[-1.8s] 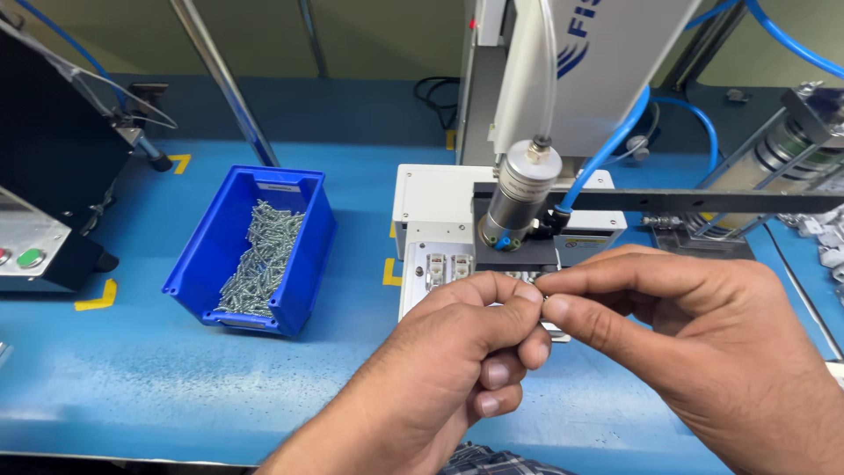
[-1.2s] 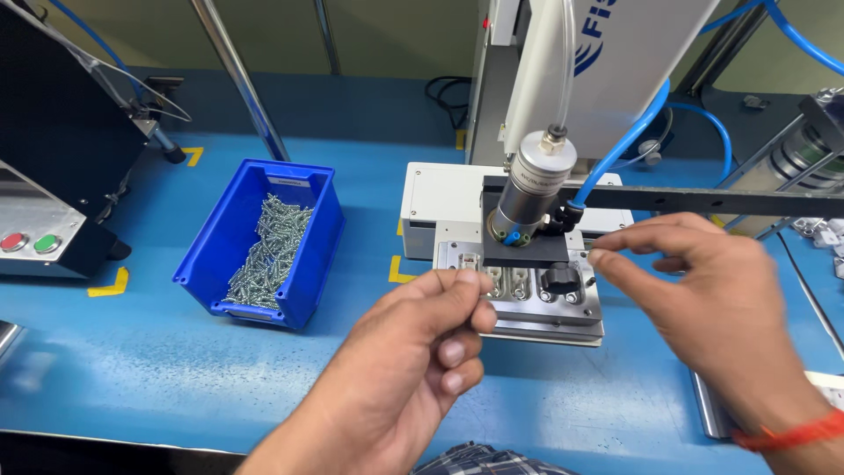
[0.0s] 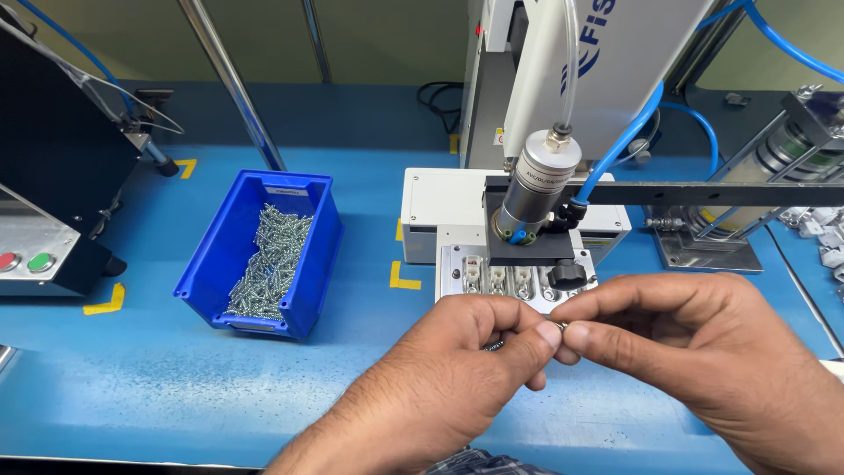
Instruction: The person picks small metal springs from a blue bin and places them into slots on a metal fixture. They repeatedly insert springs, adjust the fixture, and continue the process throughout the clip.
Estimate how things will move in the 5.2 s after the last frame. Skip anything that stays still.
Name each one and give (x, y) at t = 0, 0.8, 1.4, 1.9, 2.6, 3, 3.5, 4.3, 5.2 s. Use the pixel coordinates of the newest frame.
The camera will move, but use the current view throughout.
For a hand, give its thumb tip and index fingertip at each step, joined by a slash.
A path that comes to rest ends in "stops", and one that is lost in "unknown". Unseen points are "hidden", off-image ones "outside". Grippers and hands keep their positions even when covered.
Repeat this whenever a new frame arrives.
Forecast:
metal fixture plate with five slots: (517, 282) (517, 282) (517, 282) (517, 282) (517, 282) (517, 282) (517, 282) (517, 282) (268, 231)
handful of small metal springs: (527, 336) (428, 364) (415, 325) (395, 312) (363, 292) (335, 291) (350, 300) (395, 269) hidden
left hand: (556, 332)/(545, 374) (458, 371)/(479, 365) (442, 330)/(456, 342) (433, 340)/(446, 325) (347, 290)/(376, 293) (332, 292)/(359, 298) (345, 310)/(375, 310) (329, 328)/(348, 318) (264, 389)/(284, 371)
right hand: (588, 331)/(573, 313) (580, 268)/(578, 253) (600, 239)/(603, 218) (443, 330)/(441, 312) (408, 302)/(394, 282) (429, 263)/(433, 252) (403, 284)/(412, 259) (407, 271)/(409, 262) (302, 269)/(324, 190)

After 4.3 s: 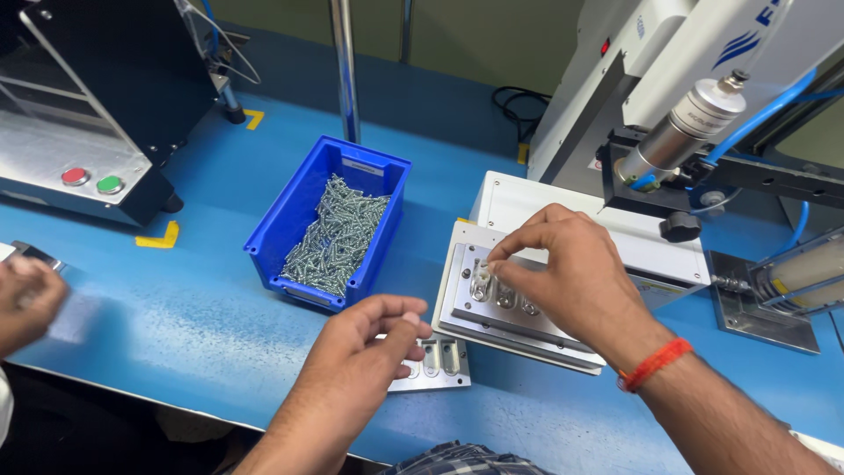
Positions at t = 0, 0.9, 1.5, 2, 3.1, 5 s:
metal fixture plate with five slots: (517, 298) (389, 203) (308, 220) stops
metal fixture plate with five slots: hidden hidden hidden hidden (682, 346) (524, 290)
left hand: (420, 313)/(427, 307) (342, 360)/(355, 346) (276, 381)/(287, 365) (409, 343)/(413, 325) (448, 356)/(419, 274) outside
right hand: (499, 272)/(499, 264) (400, 249)/(428, 176) (305, 331)/(301, 310) (459, 406)/(432, 363) (667, 406)/(667, 314) (657, 137)/(643, 146)

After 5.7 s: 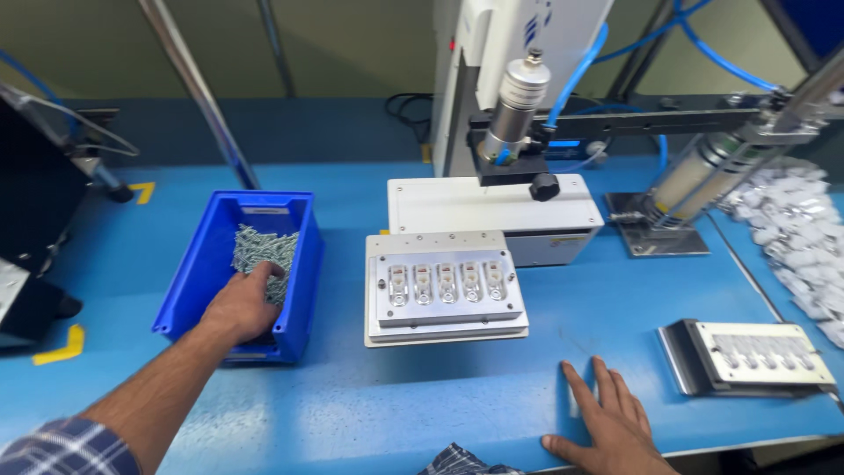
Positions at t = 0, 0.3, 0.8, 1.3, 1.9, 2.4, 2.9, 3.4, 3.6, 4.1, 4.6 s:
handful of small metal springs: hidden (261, 277) (255, 279) (246, 274) (283, 290) (282, 323) (318, 317) (408, 341) (446, 350) (483, 326) (444, 357)
left hand: (285, 302)/(275, 269) (272, 286)/(270, 279) (237, 264)/(264, 260) (221, 249)/(265, 242) (240, 235)/(312, 240) (231, 232)/(341, 260) (311, 274)/(356, 269) (424, 273)/(448, 260) (468, 280)/(486, 266) (479, 285)/(489, 275) (448, 298)/(453, 291)
right hand: (546, 440)/(567, 372) (546, 441)/(568, 368) (546, 436)/(567, 363) (548, 435)/(568, 362) (364, 349)/(364, 315) (311, 345)/(286, 319) (364, 311)/(361, 288) (458, 292)/(452, 276) (495, 290)/(496, 282) (583, 240)/(567, 229) (554, 257)/(555, 246)

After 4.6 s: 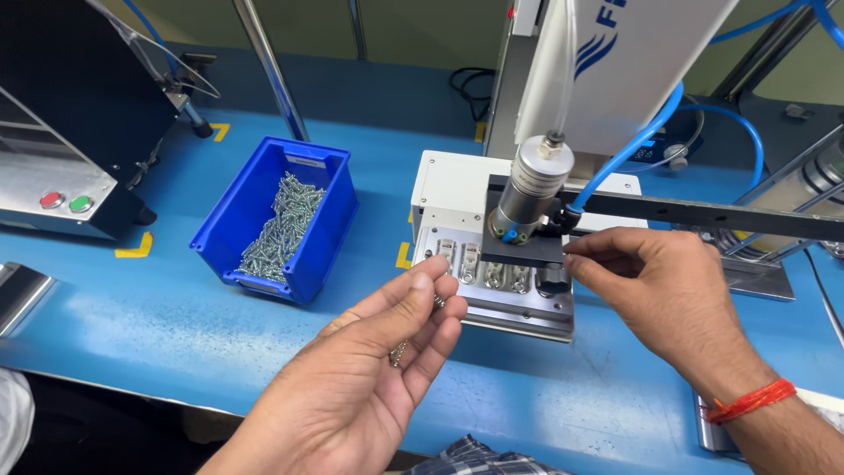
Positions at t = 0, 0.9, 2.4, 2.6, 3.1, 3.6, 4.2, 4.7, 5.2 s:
handful of small metal springs: (406, 343) (440, 327) (501, 275) (505, 287) (401, 344) (411, 330) (433, 324) (442, 371) (458, 326)
left hand: (420, 284)/(437, 278) (462, 252)/(484, 254) (487, 263)/(496, 308) (487, 250)/(511, 301) (410, 327)/(438, 300) (405, 324)/(423, 298) (417, 323)/(448, 287) (439, 341)/(486, 326) (440, 327)/(466, 313)
right hand: (572, 268)/(578, 256) (484, 298)/(495, 248) (520, 312)/(522, 280) (532, 309)/(532, 273) (580, 277)/(580, 259) (586, 279)/(586, 259) (414, 368)/(419, 304) (438, 391)/(444, 342) (476, 363)/(482, 333)

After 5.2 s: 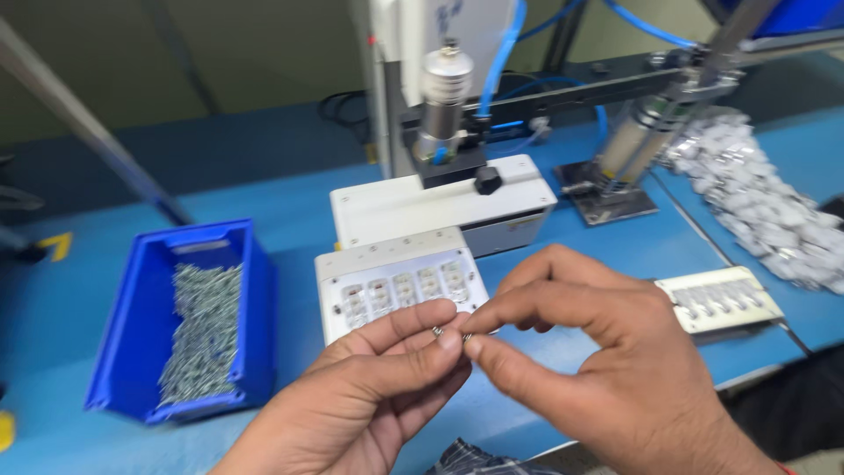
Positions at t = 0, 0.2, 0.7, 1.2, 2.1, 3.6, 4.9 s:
handful of small metal springs: (451, 334) (398, 332) (300, 353) (288, 358) (313, 369) (344, 292) hidden
left hand: (437, 343)/(445, 320) (403, 346)/(386, 312) (293, 368)/(286, 352) (285, 362)/(283, 351) (313, 373)/(308, 362) (272, 387)/(264, 368) (302, 429)/(281, 394)
right hand: (485, 358)/(478, 330) (443, 331)/(437, 323) (376, 286)/(374, 275) (372, 293)/(377, 282) (365, 323)/(362, 302) (358, 297)/(359, 287) (364, 362)/(345, 239)

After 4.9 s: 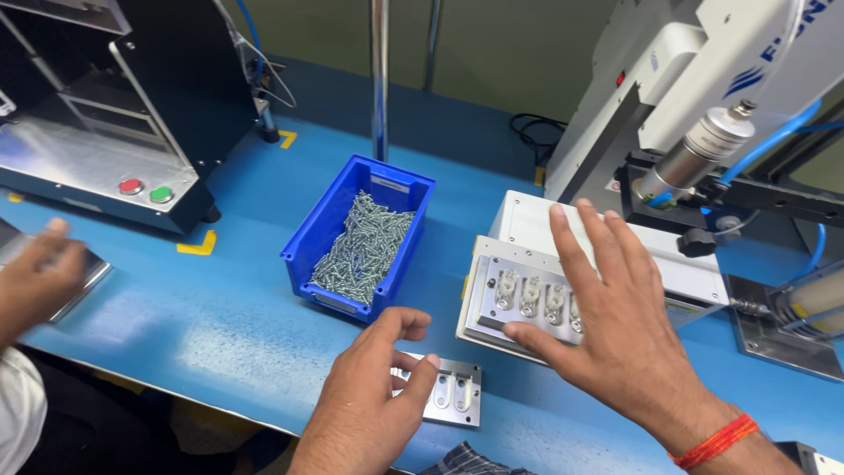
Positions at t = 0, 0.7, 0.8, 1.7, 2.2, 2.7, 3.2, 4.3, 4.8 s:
metal fixture plate with five slots: (440, 389) (440, 389) (440, 389) (440, 389) (418, 386) (704, 390) (801, 398) (801, 398) hidden
metal fixture plate with five slots: (549, 303) (549, 303) (546, 305) (302, 227) (81, 245) stops
metal fixture plate with five slots: (726, 446) (726, 446) (726, 446) (726, 446) (726, 446) (726, 446) (754, 453) (560, 304) (558, 307)
left hand: (435, 362)/(424, 327) (393, 373)/(377, 339) (385, 377)/(368, 344) (301, 398)/(284, 365) (373, 383)/(358, 347) (447, 386)/(430, 347) (472, 376)/(457, 343) (488, 423)/(487, 307) (485, 435)/(462, 380)
right hand: (513, 340)/(554, 231) (533, 351)/(556, 225) (536, 351)/(555, 222) (313, 250)/(335, 171) (445, 431)/(425, 387) (762, 433)/(705, 399) outside/(740, 415) (562, 371)/(568, 267) (686, 200)/(672, 195)

